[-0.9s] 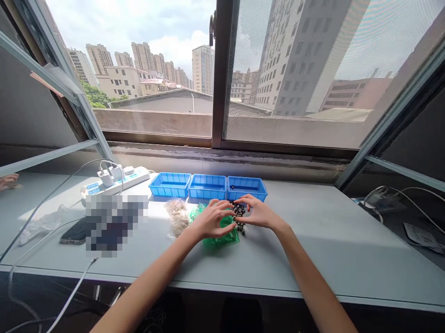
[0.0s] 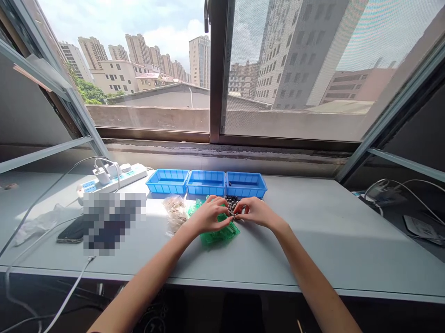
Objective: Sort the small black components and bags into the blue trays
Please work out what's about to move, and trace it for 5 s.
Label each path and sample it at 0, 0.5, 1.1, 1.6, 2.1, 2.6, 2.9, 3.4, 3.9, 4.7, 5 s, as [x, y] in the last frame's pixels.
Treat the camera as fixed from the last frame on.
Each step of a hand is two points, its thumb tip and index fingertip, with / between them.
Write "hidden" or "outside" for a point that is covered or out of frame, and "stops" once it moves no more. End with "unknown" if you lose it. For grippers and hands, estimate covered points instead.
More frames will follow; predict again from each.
small black component: [234, 216] [231, 206] [227, 201] [228, 202] [227, 199] [243, 185] [249, 183] [256, 183] [254, 184] hidden hidden
left hand: [232, 218]/[229, 221] [232, 213]/[228, 211] [226, 204]/[226, 202] [228, 207]/[231, 200] [229, 205]/[225, 201] [222, 202]/[223, 204] [223, 201]/[220, 203] [228, 206]/[223, 208] [227, 209]/[222, 210] [219, 202]/[217, 207] [220, 202]/[217, 207]
right hand: [236, 217]/[234, 217] [231, 207]/[229, 201] [227, 203]/[228, 199] [226, 203]/[227, 195] [227, 201]/[227, 194] [240, 186]/[240, 185] [247, 184]/[247, 183] [253, 181]/[253, 184] [251, 181]/[254, 186] [248, 186]/[250, 183] [245, 190]/[248, 183]

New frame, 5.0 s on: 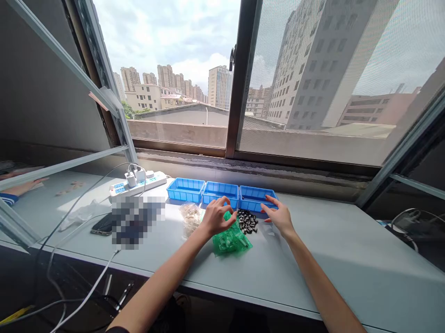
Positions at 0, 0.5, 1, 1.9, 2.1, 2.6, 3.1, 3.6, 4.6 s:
small black component: hidden hidden hidden hidden [245, 216] [254, 215] [258, 216] [264, 216] [263, 207]
right hand: [260, 203]/[262, 196] [245, 216]/[243, 214] [243, 218]/[241, 217] [244, 218]/[243, 216] [245, 217]/[243, 217] [254, 218]/[250, 214] [260, 219]/[258, 218] [268, 218]/[261, 217] [261, 211]/[257, 205]

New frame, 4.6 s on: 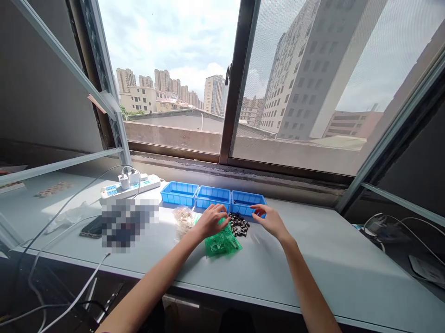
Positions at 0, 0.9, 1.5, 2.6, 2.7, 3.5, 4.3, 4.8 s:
small black component: [253, 212] [232, 213] [247, 203] hidden hidden hidden [246, 204] [246, 204]
left hand: [229, 219]/[227, 223] [233, 218]/[232, 215] [227, 215]/[225, 216] [227, 216]/[225, 219] [226, 217]/[226, 217] [230, 219]/[233, 215] [231, 220]/[232, 218] [229, 220]/[232, 219]
right hand: [252, 216]/[248, 210] [234, 216]/[234, 207] [247, 203]/[244, 203] [252, 204]/[250, 201] [250, 205]/[247, 204] [237, 226]/[239, 222] [240, 227]/[240, 222] [240, 224]/[241, 222]

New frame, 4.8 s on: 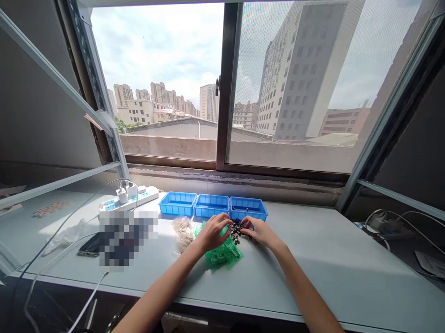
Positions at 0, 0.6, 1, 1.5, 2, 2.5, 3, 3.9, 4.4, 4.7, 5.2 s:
small black component: hidden hidden [240, 225] [231, 224] [230, 221] [229, 222] [228, 219] [252, 209] hidden hidden hidden
left hand: [229, 228]/[232, 226] [227, 229]/[230, 230] [227, 230]/[230, 231] [231, 232]/[228, 231] [230, 225]/[228, 223] [228, 225]/[227, 222] [227, 221]/[228, 222] [228, 223]/[226, 226] [226, 218]/[223, 225] [227, 220]/[224, 227] [229, 222]/[225, 228]
right hand: [240, 230]/[241, 228] [239, 230]/[240, 225] [241, 228]/[239, 224] [228, 225]/[230, 219] [229, 220]/[230, 216] [229, 222]/[230, 217] [226, 225]/[226, 220] [250, 207]/[250, 209] [243, 221]/[243, 221] [246, 242]/[242, 229] [248, 230]/[241, 223]

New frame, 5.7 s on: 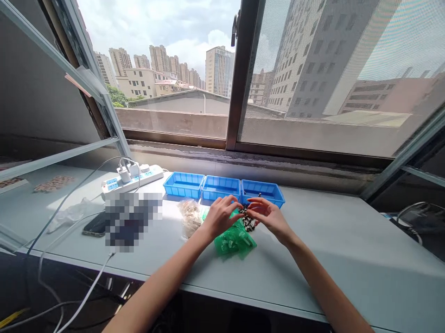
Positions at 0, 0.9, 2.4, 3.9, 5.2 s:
small black component: [245, 210] [243, 206] [263, 194] hidden hidden
small black component: hidden hidden hidden [255, 216] [244, 208]
left hand: [245, 214]/[240, 209] [242, 210]/[242, 208] [246, 210]/[239, 210] [234, 208]/[238, 208] [243, 214]/[241, 208]
right hand: [246, 211]/[245, 202] [245, 208]/[242, 203] [264, 196]/[261, 194] [255, 218]/[254, 214] [245, 212]/[243, 202]

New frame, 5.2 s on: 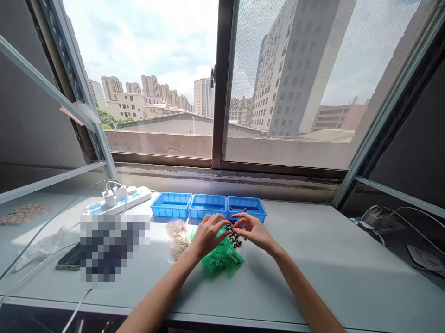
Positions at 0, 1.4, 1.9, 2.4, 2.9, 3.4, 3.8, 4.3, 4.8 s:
small black component: [232, 225] [244, 215] [253, 211] hidden hidden hidden hidden hidden hidden
left hand: [231, 231]/[229, 225] [227, 231]/[226, 232] [228, 231]/[223, 232] [225, 226]/[224, 231] [226, 229]/[222, 234] stops
right hand: [232, 229]/[231, 219] [244, 213]/[240, 216] [251, 210]/[251, 210] [250, 213]/[252, 207] [246, 216]/[245, 213] [237, 228]/[236, 223] [237, 232]/[237, 224] [237, 232]/[237, 225] [245, 228]/[242, 227]

